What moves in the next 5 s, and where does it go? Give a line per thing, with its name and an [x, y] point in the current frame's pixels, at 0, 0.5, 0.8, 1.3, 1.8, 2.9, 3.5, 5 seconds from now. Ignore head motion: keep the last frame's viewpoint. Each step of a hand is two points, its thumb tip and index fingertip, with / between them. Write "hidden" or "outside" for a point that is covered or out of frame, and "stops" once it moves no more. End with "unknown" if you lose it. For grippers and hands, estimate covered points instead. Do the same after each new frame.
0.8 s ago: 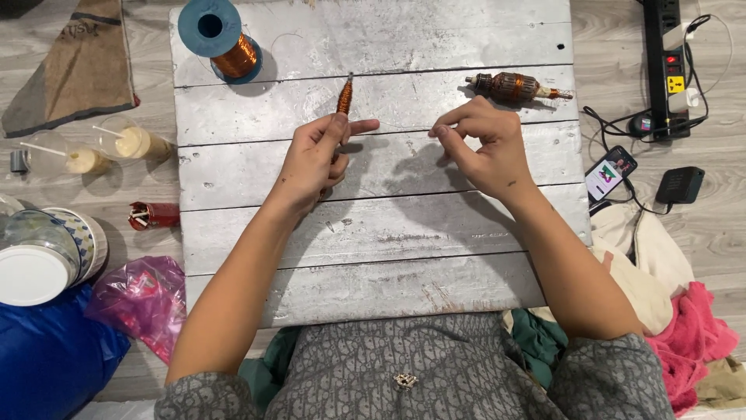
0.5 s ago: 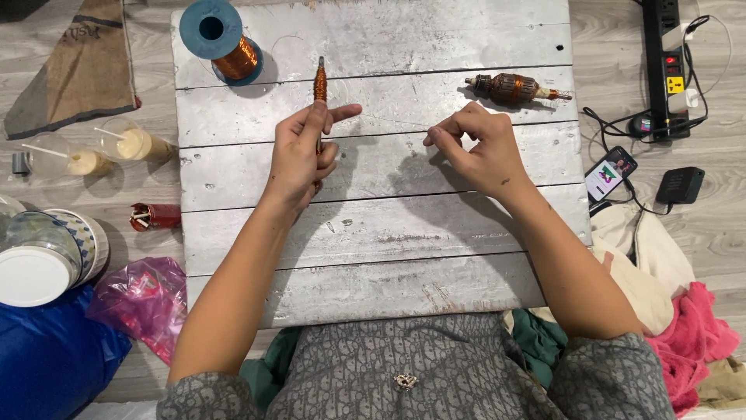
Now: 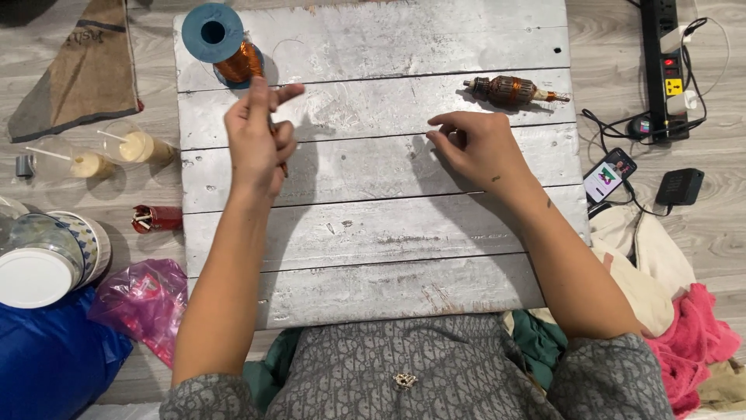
thin rod wound with copper wire: [256, 75] [178, 55] [164, 53] [185, 53] [317, 91] [385, 158] [395, 191] [370, 145]
left hand: [256, 79]/[272, 112] [177, 66]/[205, 91] [162, 64]/[188, 89] [183, 64]/[206, 90] [314, 103]/[320, 138] [367, 175]/[373, 187] [376, 199]/[378, 214] [353, 165]/[358, 188]
right hand: [435, 137]/[433, 127] [438, 132]/[431, 125] [450, 133]/[443, 124] [471, 141]/[461, 135] [426, 178]/[417, 113] [394, 185]/[389, 181] [393, 168]/[393, 167] [388, 184]/[382, 185]

